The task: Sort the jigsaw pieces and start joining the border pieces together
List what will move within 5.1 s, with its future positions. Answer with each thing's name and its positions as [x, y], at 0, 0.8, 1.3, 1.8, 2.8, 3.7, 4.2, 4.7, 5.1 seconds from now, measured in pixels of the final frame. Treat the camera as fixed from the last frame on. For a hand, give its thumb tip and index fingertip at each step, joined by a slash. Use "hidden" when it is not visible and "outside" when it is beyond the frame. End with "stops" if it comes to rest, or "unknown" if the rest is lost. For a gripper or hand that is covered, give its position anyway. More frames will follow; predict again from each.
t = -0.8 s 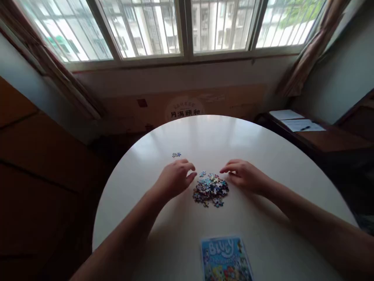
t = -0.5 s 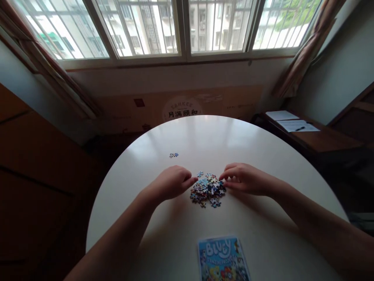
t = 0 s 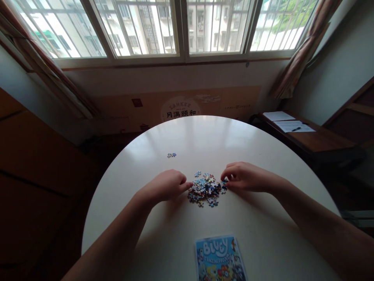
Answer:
small pale patterned jigsaw piece: [224, 182] [221, 181] [217, 172] [211, 179] [162, 157] stops
left hand: [193, 184]/[180, 194] [194, 184]/[181, 194] [194, 177]/[185, 184] [211, 180]/[211, 181] [160, 158]/[162, 159] [162, 156]/[165, 155] [164, 156]/[166, 155] [177, 159]/[178, 158] [197, 176]/[205, 177]
right hand: [228, 185]/[222, 184] [221, 189]/[216, 185] [221, 173]/[217, 174] [214, 181]/[213, 181] [223, 171]/[217, 170] [220, 173]/[213, 173] [220, 174]/[213, 174] [221, 174]/[215, 175] [215, 182]/[211, 180]

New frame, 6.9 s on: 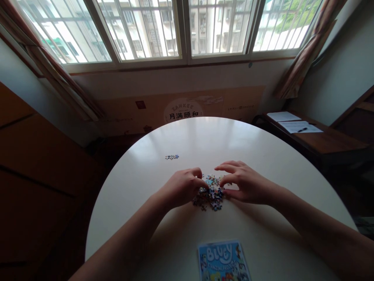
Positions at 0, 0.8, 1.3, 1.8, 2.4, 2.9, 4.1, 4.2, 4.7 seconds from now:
small multicoloured jigsaw piece: hidden [217, 180] [205, 173] [155, 159] [159, 159] stops
left hand: [197, 186]/[210, 190] [202, 183]/[211, 183] [203, 174]/[204, 177] [153, 158]/[153, 162] [157, 167]/[159, 159] [161, 168]/[164, 159] [169, 167]/[164, 158] [169, 167]/[161, 157] [169, 166]/[161, 159]
right hand: [224, 192]/[221, 190] [220, 180]/[220, 181] [220, 177]/[213, 169] [224, 172]/[218, 171] [225, 172]/[219, 171] [224, 174]/[218, 174] stops

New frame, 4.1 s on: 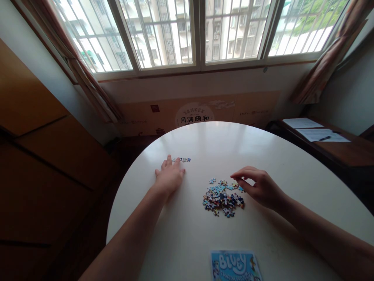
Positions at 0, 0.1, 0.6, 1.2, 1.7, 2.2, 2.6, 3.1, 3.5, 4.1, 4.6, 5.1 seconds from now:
left hand: [182, 168]/[177, 159] [182, 169]/[174, 159] [181, 168]/[174, 160] [182, 168]/[173, 159] [189, 170]/[183, 160] [190, 169]/[185, 159] [196, 170]/[189, 160] [197, 170]/[190, 160] [202, 170]/[206, 164] [207, 185]/[221, 188] [197, 166]/[204, 165] [195, 165]/[202, 165]
right hand: [237, 180]/[231, 179] [238, 180]/[231, 179] [238, 181]/[231, 180] [237, 181]/[231, 181] [236, 181]/[230, 181] [236, 181]/[230, 181] [235, 182]/[229, 182] [237, 180]/[230, 180] [238, 186]/[226, 190] [239, 181]/[232, 180] [231, 189]/[228, 189] [238, 182]/[234, 180]

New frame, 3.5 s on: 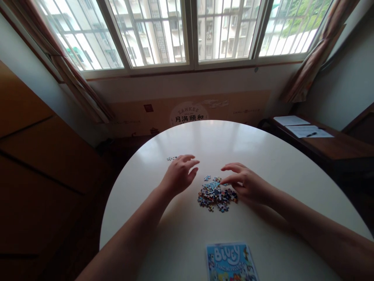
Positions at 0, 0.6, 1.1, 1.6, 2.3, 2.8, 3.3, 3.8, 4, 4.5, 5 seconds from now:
left hand: [197, 168]/[200, 162] [202, 183]/[215, 184] [191, 164]/[199, 163] [189, 163]/[197, 163] [198, 174]/[207, 175] [202, 179]/[211, 181] [188, 165]/[183, 157] [197, 169]/[188, 159] [197, 168]/[187, 158] [197, 169]/[188, 160] [195, 169]/[187, 161]
right hand: [232, 182]/[220, 186] [232, 177]/[226, 176] [225, 185]/[222, 185] [231, 178]/[228, 176] [230, 183]/[229, 184] stops

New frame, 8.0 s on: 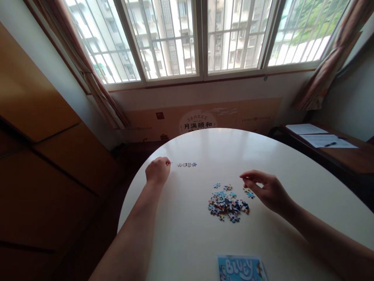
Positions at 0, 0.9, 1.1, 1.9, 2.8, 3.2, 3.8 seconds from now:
right hand: [244, 180]/[240, 179] [243, 182]/[239, 182] [243, 182]/[239, 182] [243, 183]/[239, 182] [241, 193]/[236, 200] [239, 191]/[238, 190] [240, 193]/[237, 193]

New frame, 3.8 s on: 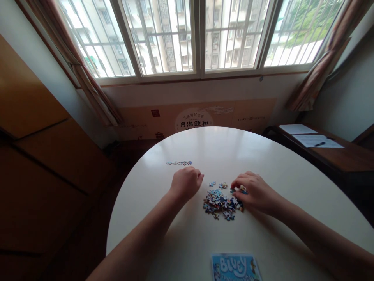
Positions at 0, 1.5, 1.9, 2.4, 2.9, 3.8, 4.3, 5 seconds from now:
small blue-green jigsaw piece: [233, 190] [231, 183] [227, 185] [210, 176] [192, 172] [189, 170] stops
left hand: [201, 174]/[198, 180] [166, 162]/[167, 155] [221, 183]/[221, 179] [209, 177]/[213, 174] [189, 172]/[192, 167] [188, 171]/[190, 168] [188, 170]/[190, 168] [188, 168]/[190, 167]
right hand: [235, 192]/[232, 191] [236, 184]/[232, 183] [232, 186]/[231, 180] [236, 183]/[232, 179] [237, 184]/[232, 184] stops

